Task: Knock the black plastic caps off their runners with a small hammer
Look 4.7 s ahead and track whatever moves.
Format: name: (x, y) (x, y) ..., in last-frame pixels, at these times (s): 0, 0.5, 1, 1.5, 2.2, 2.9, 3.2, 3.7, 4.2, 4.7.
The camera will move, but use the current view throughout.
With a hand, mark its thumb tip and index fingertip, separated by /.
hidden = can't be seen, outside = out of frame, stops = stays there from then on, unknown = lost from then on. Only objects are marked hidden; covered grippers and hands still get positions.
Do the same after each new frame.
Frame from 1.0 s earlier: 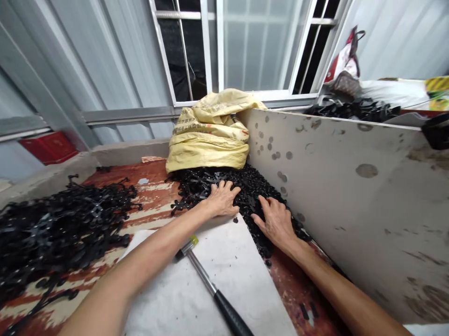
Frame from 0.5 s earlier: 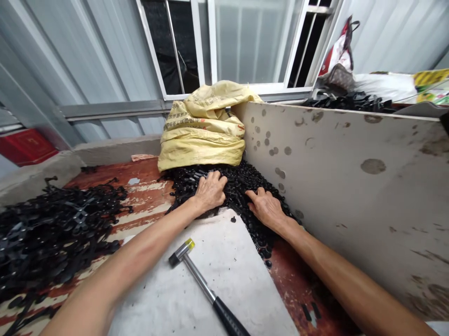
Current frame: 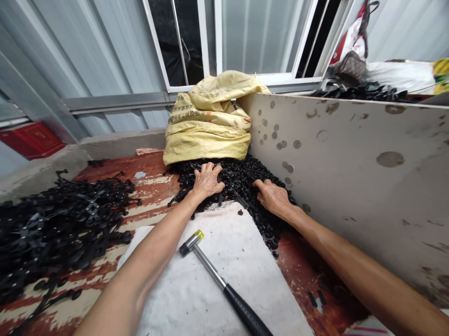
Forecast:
handful of black plastic caps: hidden hidden hidden hidden (272, 192) (266, 183) (267, 181) (273, 176) (240, 205) (228, 227)
left hand: (219, 182)/(221, 172) (222, 185)/(222, 174) (222, 177)/(218, 169) (209, 166)/(196, 167) (267, 183)/(268, 179) (263, 171)/(270, 173) (263, 168)/(268, 171) (270, 162)/(273, 166) (235, 190)/(237, 195) (223, 206)/(227, 208)
right hand: (253, 194)/(255, 186) (228, 159)/(231, 154) (255, 195)/(256, 183) (260, 205)/(266, 186) (268, 204)/(278, 191) (263, 180)/(270, 173) (270, 170)/(274, 167) (279, 163)/(280, 161) (245, 190)/(244, 185) unknown

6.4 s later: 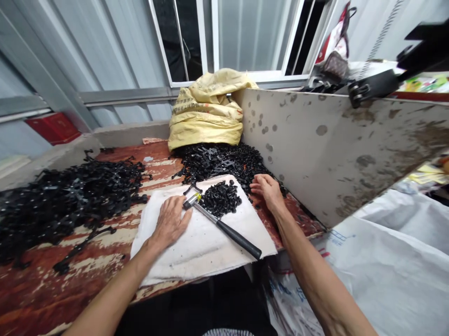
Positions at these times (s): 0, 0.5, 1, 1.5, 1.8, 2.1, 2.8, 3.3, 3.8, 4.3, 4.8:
small hammer with black handle: (220, 224) (220, 224) (220, 224) (220, 224) (217, 224) (223, 223) (241, 182) (244, 181) (246, 182) stops
left hand: (189, 207)/(189, 199) (190, 207)/(190, 200) (189, 207)/(188, 203) (187, 208)/(189, 204) (190, 210)/(189, 203) (189, 211)/(188, 202) (182, 246)/(186, 224) (201, 182)/(207, 181) (204, 176)/(212, 179) (211, 174)/(211, 177) (219, 180)/(214, 178)

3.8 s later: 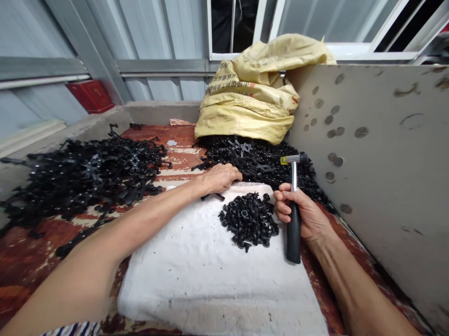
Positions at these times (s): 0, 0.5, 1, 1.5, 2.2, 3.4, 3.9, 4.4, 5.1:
small hammer with black handle: (294, 206) (300, 204) (295, 202) (295, 201) (292, 208) (316, 236) (312, 212) (334, 257) (305, 184)
left hand: (231, 180)/(240, 185) (241, 179)/(239, 182) (250, 189)/(243, 184) (252, 188)/(245, 182) (250, 194)/(244, 195) (178, 207)/(186, 197) (156, 219)/(161, 194) unknown
right hand: (282, 193)/(285, 188) (285, 193)/(289, 187) (283, 197)/(288, 190) (282, 199)/(285, 190) (278, 202)/(281, 194) (297, 218)/(302, 211) (297, 200)/(302, 193) (310, 245)/(311, 236) (292, 177)/(296, 169)

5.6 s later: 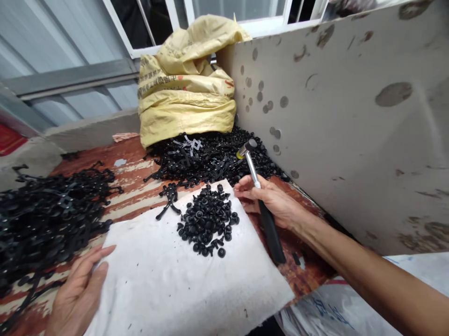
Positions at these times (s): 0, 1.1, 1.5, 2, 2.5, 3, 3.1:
small hammer with black handle: (262, 202) (241, 178) (241, 178) (240, 192) stops
left hand: (106, 261)/(111, 250) (104, 262)/(117, 249) (113, 257)/(124, 245) (103, 253)/(109, 239) (109, 244)/(109, 239) (102, 243)/(108, 234) (114, 241)/(122, 231)
right hand: (241, 198)/(243, 186) (228, 181)/(229, 169) (234, 186)/(226, 176) (223, 193)/(221, 181) (223, 191)/(222, 180) (222, 195)/(219, 182) (222, 195)/(218, 183)

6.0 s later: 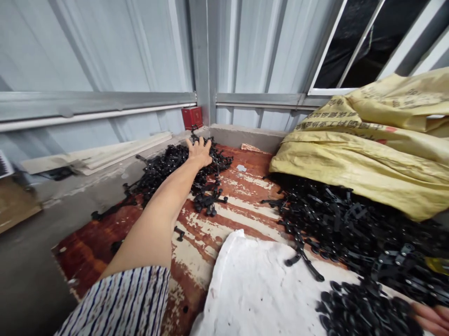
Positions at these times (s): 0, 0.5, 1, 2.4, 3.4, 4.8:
handful of black plastic caps: (365, 311) (365, 311) (365, 311) (357, 317) (347, 313) outside
tangled pile of black plastic runners: (184, 173) (183, 177) (180, 181) (190, 203) stops
left hand: (210, 158)/(210, 142) (216, 164)/(215, 148) (184, 193)/(180, 198) outside outside outside

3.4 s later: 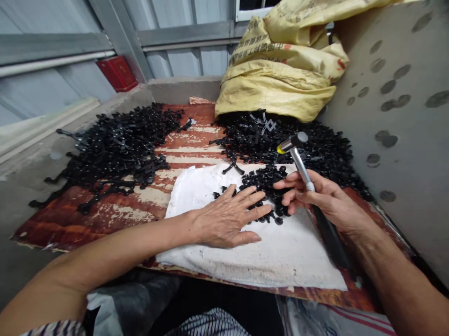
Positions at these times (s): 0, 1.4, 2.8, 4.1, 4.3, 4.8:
handful of black plastic caps: (263, 189) (263, 195) (255, 195) (252, 199) (254, 198) (250, 201)
left hand: (260, 240)/(271, 210) (233, 245)/(243, 215) (231, 267)/(243, 230) (217, 235)/(224, 210) (223, 233)/(231, 209) (199, 216)/(208, 200)
right hand: (291, 192)/(289, 181) (285, 194)/(285, 181) (288, 196)/(285, 183) (284, 198)/(284, 184) stops

